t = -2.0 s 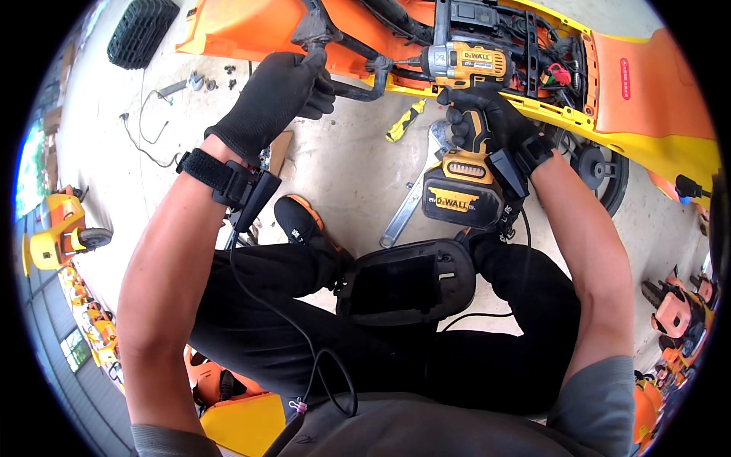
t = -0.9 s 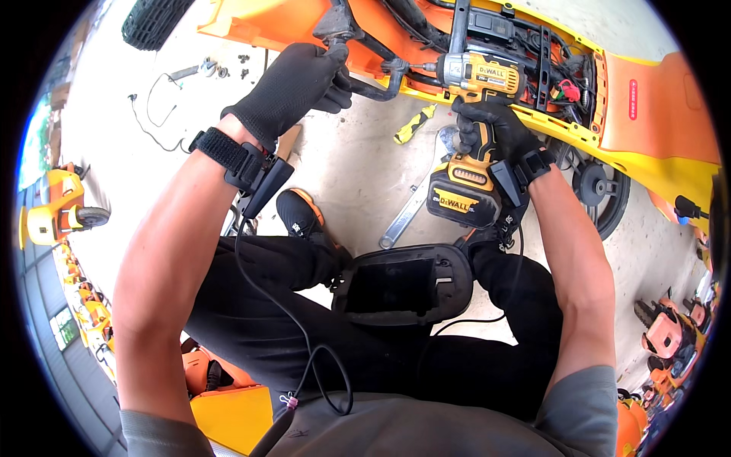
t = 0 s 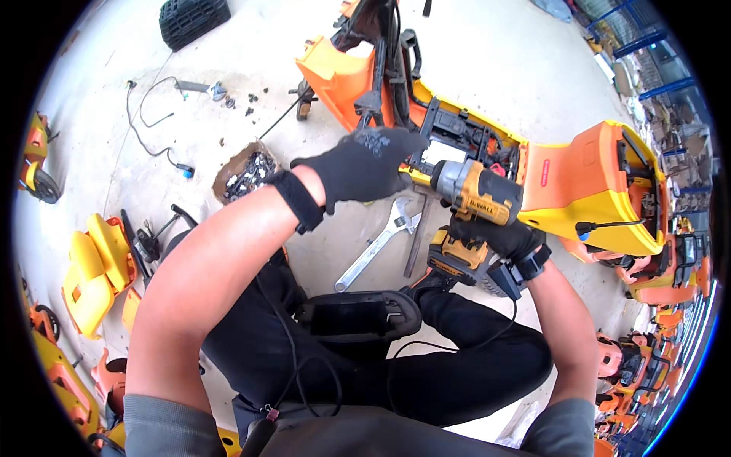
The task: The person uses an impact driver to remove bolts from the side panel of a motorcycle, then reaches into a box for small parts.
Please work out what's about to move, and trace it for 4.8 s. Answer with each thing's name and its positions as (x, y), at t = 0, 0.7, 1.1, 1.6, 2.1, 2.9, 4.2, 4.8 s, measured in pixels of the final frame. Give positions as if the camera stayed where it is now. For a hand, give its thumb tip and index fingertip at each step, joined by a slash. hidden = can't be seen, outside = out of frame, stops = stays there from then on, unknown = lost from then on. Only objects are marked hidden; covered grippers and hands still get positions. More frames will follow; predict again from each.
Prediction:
yellow DeWalt impact driver: (477, 203) (520, 226) (481, 227) (468, 233) (451, 223) (457, 221) (460, 227) (450, 237)
left hand: (402, 174)/(419, 146) (433, 166)/(447, 157) (417, 140)/(414, 155) (439, 157)/(433, 168) (433, 148)/(425, 159) (435, 131)/(430, 150) (444, 149)/(436, 163) (451, 155)/(444, 172)
right hand: (458, 229)/(454, 207) (480, 257)/(489, 228) (453, 269)/(465, 227) (463, 264)/(468, 215) (455, 245)/(453, 209) (452, 248)/(457, 207) (457, 253)/(464, 209) (445, 268)/(463, 214)

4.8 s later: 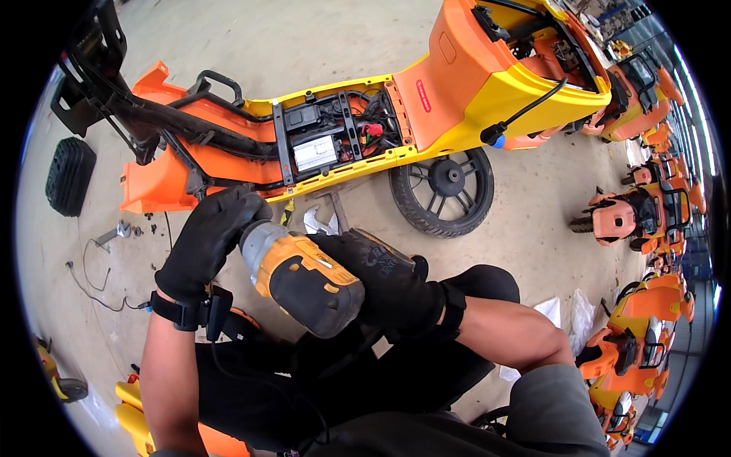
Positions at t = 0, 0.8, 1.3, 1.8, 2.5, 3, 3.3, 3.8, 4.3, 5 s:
yellow DeWalt impact driver: (303, 278) (303, 311) (303, 322) (306, 322) (312, 315) (314, 314) (320, 284) (371, 207) (312, 268) (293, 270)
thin screwdriver bit: hidden hidden hidden (245, 287) (248, 284) (251, 281) (254, 263) (262, 230) (273, 194) (277, 198)
left hand: (250, 203)/(265, 215) (265, 228)/(261, 244) (256, 253)/(249, 253) (252, 255)/(250, 252) (261, 257)/(260, 253) (256, 230)/(251, 242) (252, 218)/(251, 222) (260, 193)/(295, 211) (304, 242)/(318, 242) (302, 250)/(291, 238)
right hand: (320, 306)/(302, 246) (323, 327)/(297, 279) (327, 336)/(296, 295) (332, 336)/(299, 294) (334, 329)/(299, 293) (340, 330)/(306, 288) (341, 272)/(315, 262) (366, 259)/(351, 232) (327, 272)/(316, 254) (316, 277)/(301, 265)

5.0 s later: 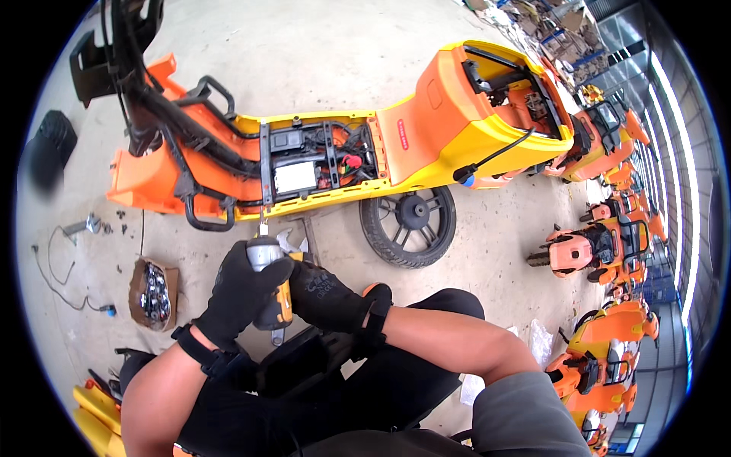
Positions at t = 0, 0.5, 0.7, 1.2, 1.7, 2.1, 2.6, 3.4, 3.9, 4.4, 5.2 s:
yellow DeWalt impact driver: (272, 286) (282, 288) (287, 290) (286, 281) (294, 281) (275, 285) (236, 290) (257, 324) (255, 316) (253, 307) (253, 307)
thin screwdriver bit: (263, 215) (293, 260) (294, 264) (301, 252) (329, 217) (352, 190) (291, 245) (281, 256) (278, 264) hidden hidden
left hand: (286, 265)/(274, 254) (295, 304)/(282, 276) (302, 307)/(288, 278) (296, 307)/(280, 273) (299, 304)/(288, 273) (280, 312)/(271, 285) (251, 305)/(238, 291) (265, 289)/(239, 278) (280, 279)/(275, 279) (183, 300)/(182, 298) (155, 293)/(151, 287)
right hand: (291, 295)/(278, 282) (294, 247)/(293, 241) (298, 251)/(297, 249) (311, 232)/(313, 242) (313, 254)/(315, 256) (357, 189)/(357, 200) (306, 239)/(298, 235) (296, 245)/(288, 242) (287, 262)/(277, 257) (262, 304)/(248, 275) (257, 327)/(238, 273)

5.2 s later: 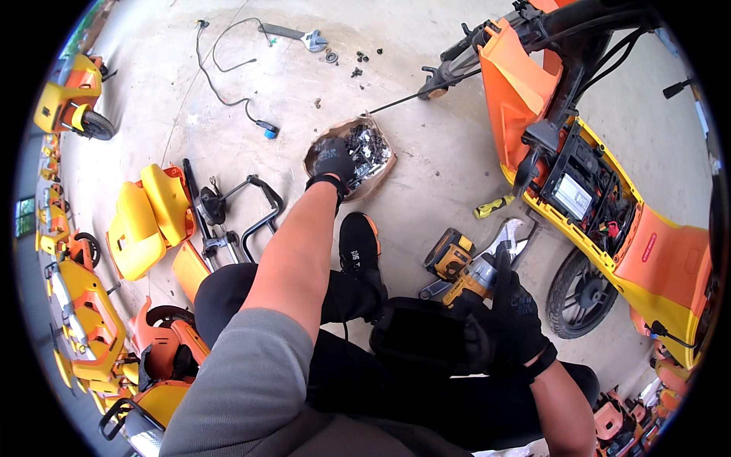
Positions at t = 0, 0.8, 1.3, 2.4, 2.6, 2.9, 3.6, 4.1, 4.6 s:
yellow DeWalt impact driver: (466, 272) (466, 272) (463, 274) (440, 271) (444, 267) (447, 266) (438, 264) (432, 263) (432, 260)
metal socket bit: hidden hidden hidden (447, 208) (445, 209) (446, 211) (442, 219) stops
left hand: (345, 155)/(344, 146) (359, 149)/(355, 144) (394, 153)/(393, 147) (447, 199)/(449, 199) (437, 200)/(443, 201) (435, 198)/(439, 202) (450, 206)/(450, 210) (447, 213)/(433, 221) (445, 198)/(434, 195)
right hand: (470, 303)/(506, 249) (486, 289)/(520, 236) (467, 278)/(503, 248) (427, 290)/(458, 264) (429, 287)/(461, 261) (428, 286)/(460, 260) (427, 284)/(452, 258) (422, 279)/(457, 256) (420, 279)/(456, 252)

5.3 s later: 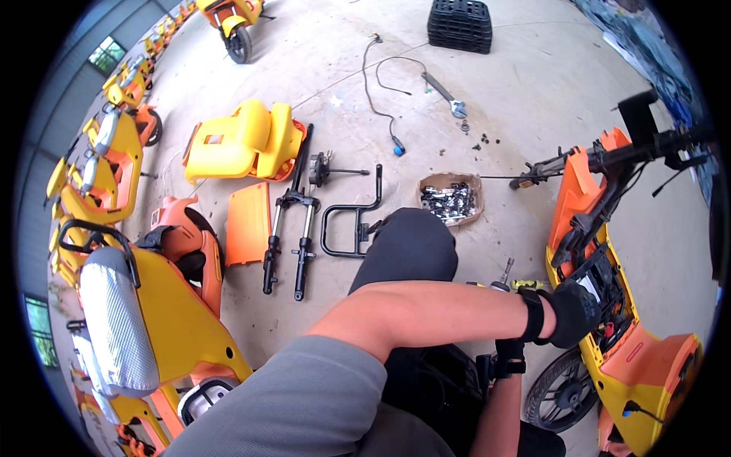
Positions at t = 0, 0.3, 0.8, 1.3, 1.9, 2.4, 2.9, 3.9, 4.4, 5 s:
yellow DeWalt impact driver: (498, 289) (505, 291) (498, 298) (489, 297) (487, 290) (490, 294) (495, 298) (497, 298) (497, 299) (488, 306)
black tubular metal rack: (354, 223) (354, 223) (354, 223) (354, 223) (354, 223) (354, 223) (354, 223) (356, 222) (362, 212) (377, 170)
left hand: (578, 330)/(582, 321) (614, 334)/(617, 324) (621, 341)/(625, 335) outside outside (624, 146)/(625, 141) (334, 210)/(337, 201) (363, 254)/(370, 259) (368, 255)/(365, 252) (343, 196)/(339, 186)
right hand: (509, 301)/(532, 292) (507, 312)/(532, 303) (496, 311)/(522, 306) (472, 294)/(509, 291) (470, 290)/(508, 286) (473, 291)/(512, 287) (478, 295)/(512, 285) (481, 299)/(517, 287) (487, 298)/(520, 289) (520, 283)/(550, 280)

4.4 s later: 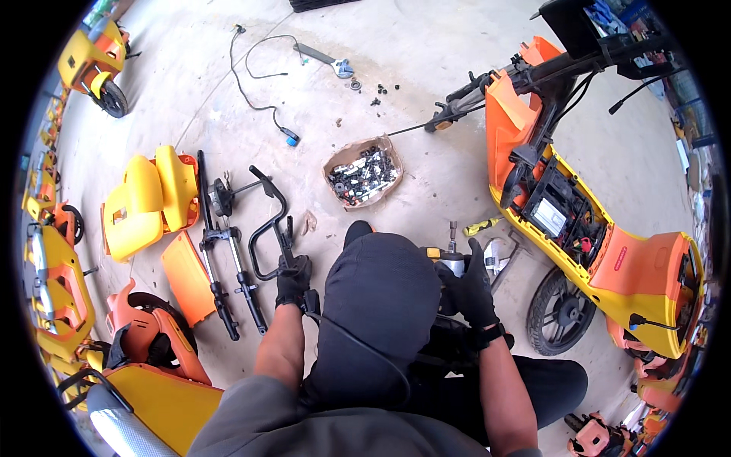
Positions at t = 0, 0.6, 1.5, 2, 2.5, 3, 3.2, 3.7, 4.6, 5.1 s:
black tubular metal rack: (272, 228) (285, 234) (430, 227) (486, 203) (671, 295) (636, 416) (570, 420) (527, 399) (550, 393) (542, 391)
left hand: (303, 261)/(299, 259) (246, 223)/(237, 215) (407, 233)/(398, 235) (530, 156)/(522, 179) (597, 228)/(582, 228) (566, 223)/(559, 221) (556, 209)/(549, 208) (536, 190)/(526, 188) (545, 201)/(535, 198) (546, 214)/(537, 208)
right hand: (438, 269)/(472, 243) (469, 244)/(502, 225) (551, 331)/(490, 302) (482, 366)/(451, 340) (629, 349)/(625, 333) (612, 405)/(608, 407) (553, 403)/(550, 405) (496, 383)/(493, 382) (500, 375)/(495, 374) (500, 377)/(495, 376)

